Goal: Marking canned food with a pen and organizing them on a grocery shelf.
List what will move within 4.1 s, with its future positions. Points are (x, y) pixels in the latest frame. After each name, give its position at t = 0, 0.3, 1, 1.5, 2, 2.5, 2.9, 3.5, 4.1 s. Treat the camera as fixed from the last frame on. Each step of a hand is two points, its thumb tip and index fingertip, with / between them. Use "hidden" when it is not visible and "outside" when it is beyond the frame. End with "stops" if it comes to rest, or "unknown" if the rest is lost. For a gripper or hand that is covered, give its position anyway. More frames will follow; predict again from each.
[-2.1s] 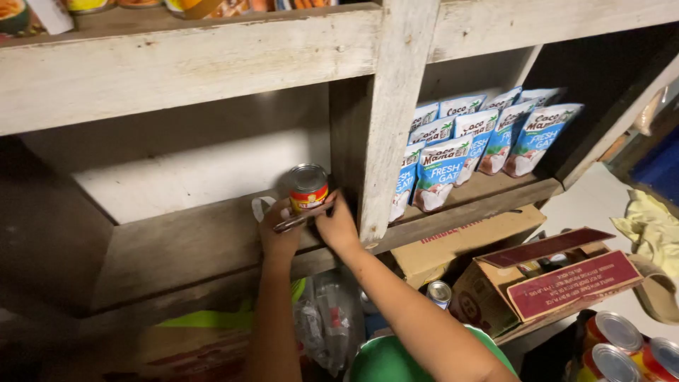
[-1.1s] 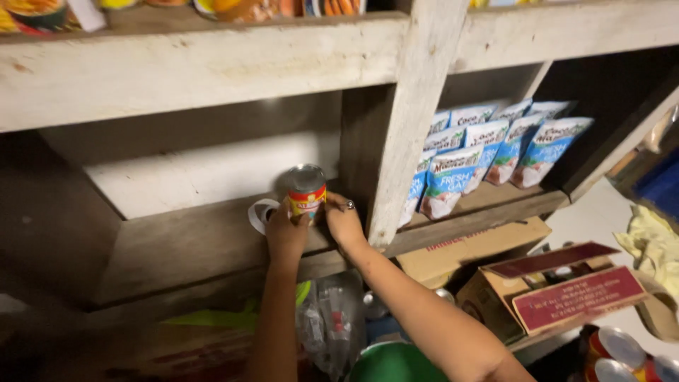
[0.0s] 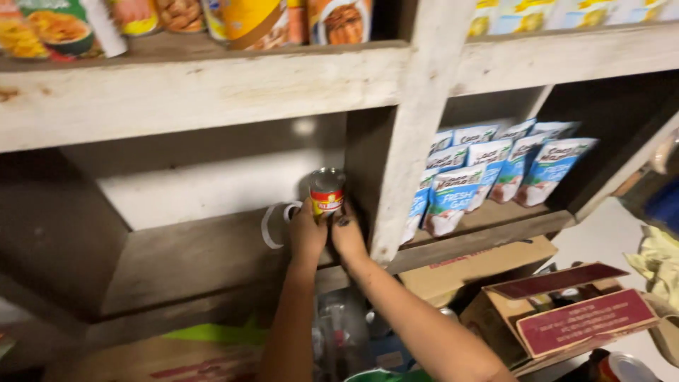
red and yellow Alaska milk can: (327, 192) (329, 191) (327, 187) (327, 187) (328, 186) (328, 185) (327, 192) (359, 213) (359, 213)
pen: (342, 218) (345, 216) (340, 217) (338, 215) (337, 215) (336, 215) (326, 239) outside outside
roll of white sticker labels: (280, 221) (283, 218) (282, 215) (284, 215) (286, 216) (286, 215) (281, 226) (449, 334) outside
left hand: (326, 213)/(314, 197) (328, 213)/(314, 193) (329, 214)/(310, 196) (331, 212)/(306, 193) (329, 213)/(307, 191) (324, 213)/(305, 190) (321, 214)/(308, 191) (449, 358)/(420, 310) outside
right hand: (335, 212)/(335, 193) (337, 210)/(339, 193) (335, 213)/(333, 200) (333, 214)/(332, 196) (328, 215)/(329, 194) (330, 213)/(331, 195) (329, 230)/(334, 202) (496, 358)/(472, 346) outside

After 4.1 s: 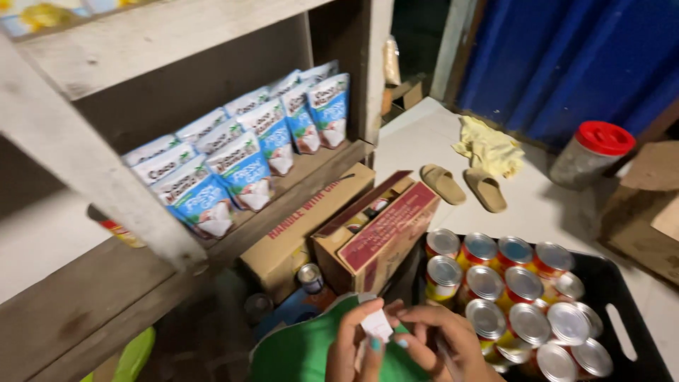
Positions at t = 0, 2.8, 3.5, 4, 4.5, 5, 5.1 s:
red and yellow Alaska milk can: (442, 279) (451, 271) (407, 331) (380, 340) (377, 339) stops
pen: (446, 355) (456, 262) (487, 252) (447, 358) (433, 368) (427, 379) (428, 379)
roll of white sticker labels: (375, 325) outside hidden hidden hidden hidden hidden
left hand: (379, 337)/(377, 304) outside/(374, 348) (403, 352)/(412, 303) (369, 339)/(350, 310) (375, 345)/(352, 304) stops
right hand: (403, 339)/(406, 315) (450, 283)/(476, 236) (445, 287)/(425, 249) (404, 336)/(397, 323) (393, 339)/(394, 333) (390, 354)/(385, 333) (390, 357)/(385, 335)

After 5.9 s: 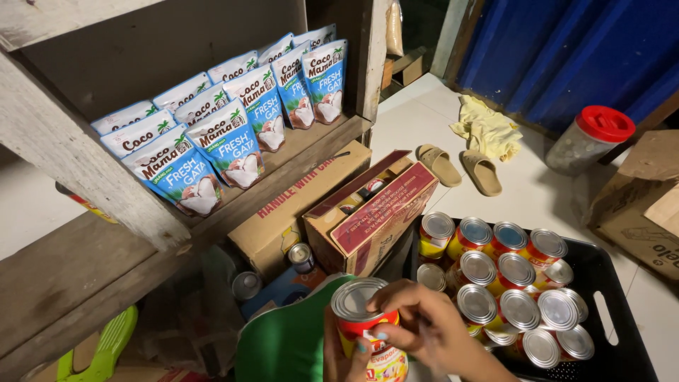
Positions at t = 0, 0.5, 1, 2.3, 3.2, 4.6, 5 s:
red and yellow Alaska milk can: (368, 330) (367, 330) (357, 329) (130, 313) (60, 208) stops
pen: (429, 345) (434, 348) (436, 343) hidden (111, 217) (89, 230) (88, 233)
left hand: (368, 340)/(350, 294) (364, 332)/(342, 294) (350, 337)/(340, 299) (161, 330)/(114, 320) (80, 233)/(36, 212) (80, 237)/(24, 210) (82, 237)/(54, 218)
right hand: (381, 334)/(386, 308) (385, 328)/(376, 308) (379, 317)/(366, 290) (174, 322)/(147, 285) (113, 226)/(95, 198) (114, 240)/(96, 214) (115, 243)/(97, 215)

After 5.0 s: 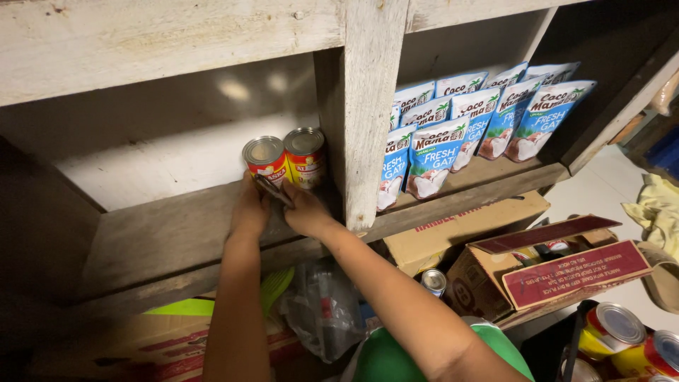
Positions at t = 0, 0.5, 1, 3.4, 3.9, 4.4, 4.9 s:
pen: (274, 191) (273, 192) (272, 193) outside outside outside outside
right hand: (289, 207)/(284, 179) (288, 207)/(282, 180) (288, 211)/(284, 178) outside outside outside outside

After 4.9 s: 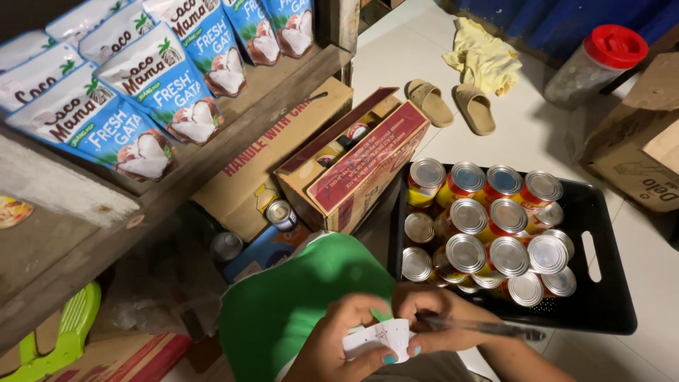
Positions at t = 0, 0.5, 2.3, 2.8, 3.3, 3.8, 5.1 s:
red and yellow Alaska milk can: (462, 257) (462, 257) (462, 257) (457, 253) (462, 252) (434, 247) (443, 248)
pen: (483, 327) (479, 350) (566, 253) (583, 274) (525, 272) (525, 281) (445, 286)
left hand: (387, 359)/(381, 318) (371, 368)/(376, 340) unknown
right hand: (413, 354)/(409, 332) (414, 355)/(401, 323) (515, 220)/(518, 214) (527, 233)/(529, 229) (482, 244)/(483, 241) (487, 236)/(490, 232) (461, 248)/(452, 226)

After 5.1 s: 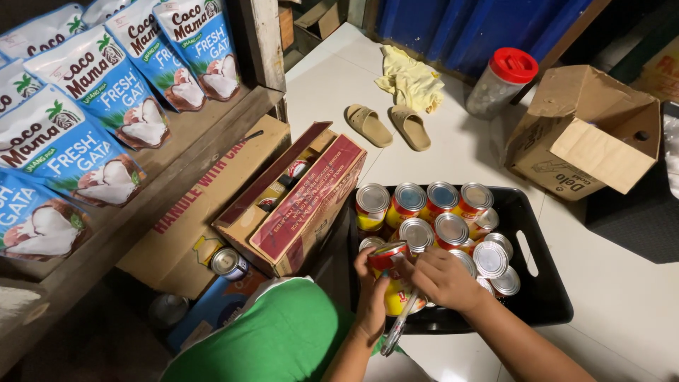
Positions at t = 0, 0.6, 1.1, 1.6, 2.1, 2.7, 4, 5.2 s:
red and yellow Alaska milk can: (395, 279) (394, 279) (387, 280) (378, 278) (377, 279) (370, 275) outside outside
pen: (400, 322) (398, 314) (419, 286) (402, 254) (401, 259) (412, 244) outside outside
left hand: (385, 277)/(375, 248) (385, 275)/(375, 248) (373, 264)/(365, 247) (362, 261)/(356, 249) (357, 262)/(356, 250) (336, 254)/(342, 243) outside outside
right hand: (411, 277)/(399, 258) (412, 279)/(401, 262) (397, 260)/(399, 246) (385, 255)/(382, 239) (385, 257)/(381, 240) (387, 248)/(378, 236) outside outside

